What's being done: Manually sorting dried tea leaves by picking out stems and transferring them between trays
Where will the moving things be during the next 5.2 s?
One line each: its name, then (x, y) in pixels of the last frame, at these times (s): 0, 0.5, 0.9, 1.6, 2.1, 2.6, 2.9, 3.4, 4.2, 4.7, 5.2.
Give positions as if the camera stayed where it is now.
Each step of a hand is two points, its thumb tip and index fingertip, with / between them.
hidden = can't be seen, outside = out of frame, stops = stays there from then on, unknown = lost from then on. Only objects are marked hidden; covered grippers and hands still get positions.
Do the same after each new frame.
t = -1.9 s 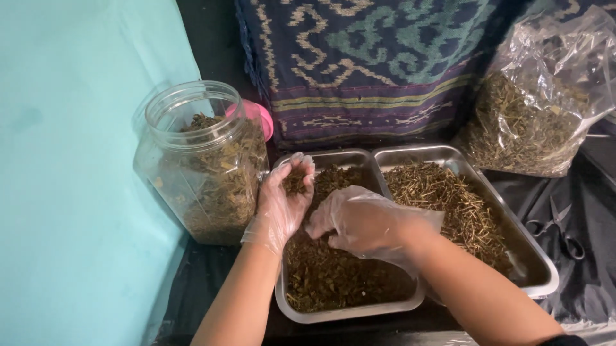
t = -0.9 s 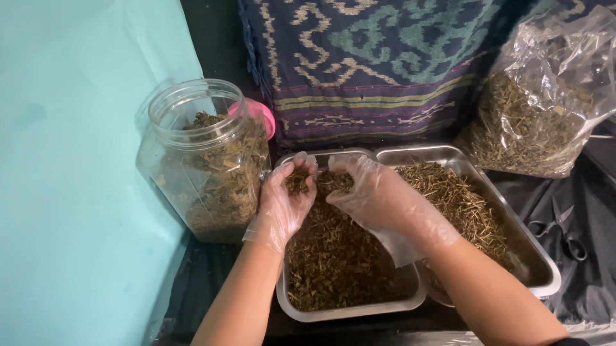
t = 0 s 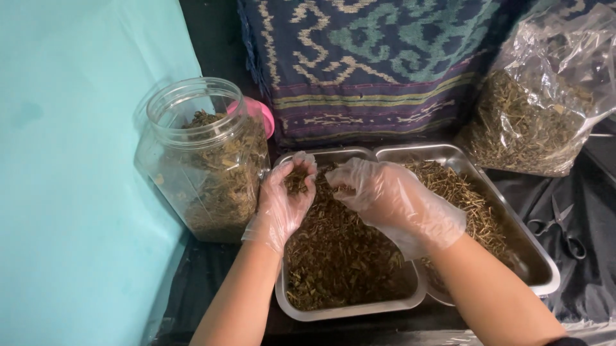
handful of dried tea leaves: (296, 180) (298, 181) (309, 184) (297, 183) (311, 187) (297, 183) stops
left hand: (293, 163)/(299, 162) (294, 162)/(300, 161) (300, 160)/(314, 159) (296, 165)/(302, 163) (309, 166)/(317, 166) (298, 168)/(302, 166) (296, 167)/(302, 163) (295, 164)/(300, 160) stops
right hand: (335, 186)/(336, 186) (349, 214)/(347, 216) (328, 171)/(331, 167) (333, 201)/(336, 195) (327, 171)/(327, 169) (378, 285)/(375, 277) (359, 260)/(352, 263) (352, 170)/(340, 170) (339, 213)/(350, 217) (343, 239)/(336, 244) (319, 222)/(312, 212)

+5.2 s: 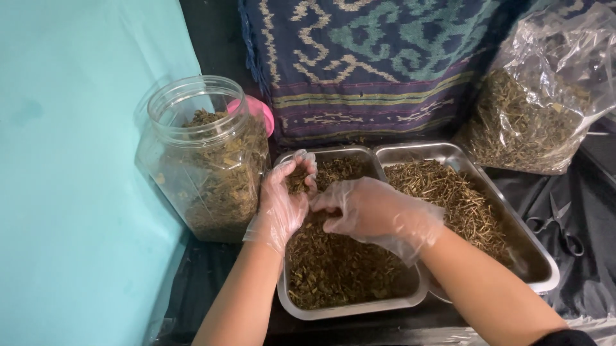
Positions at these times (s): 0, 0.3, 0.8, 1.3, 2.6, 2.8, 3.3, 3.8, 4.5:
handful of dried tea leaves: (297, 179) (300, 178) (304, 183) (302, 181) (225, 105) (210, 89) hidden hidden hidden
left hand: (296, 157)/(300, 156) (296, 160)/(302, 158) (301, 164)/(309, 163) (300, 162)/(309, 160) outside/(222, 25) (209, 40)/(212, 50) (221, 59)/(235, 65) (231, 55)/(234, 81) (315, 115)/(320, 143)
right hand: (323, 219)/(315, 209) (327, 197)/(327, 194) (327, 192)/(321, 188) (329, 181)/(330, 174) (336, 202)/(325, 199) (340, 197)/(335, 206) (335, 200)/(330, 202) (311, 244)/(288, 211) (339, 209)/(333, 199)

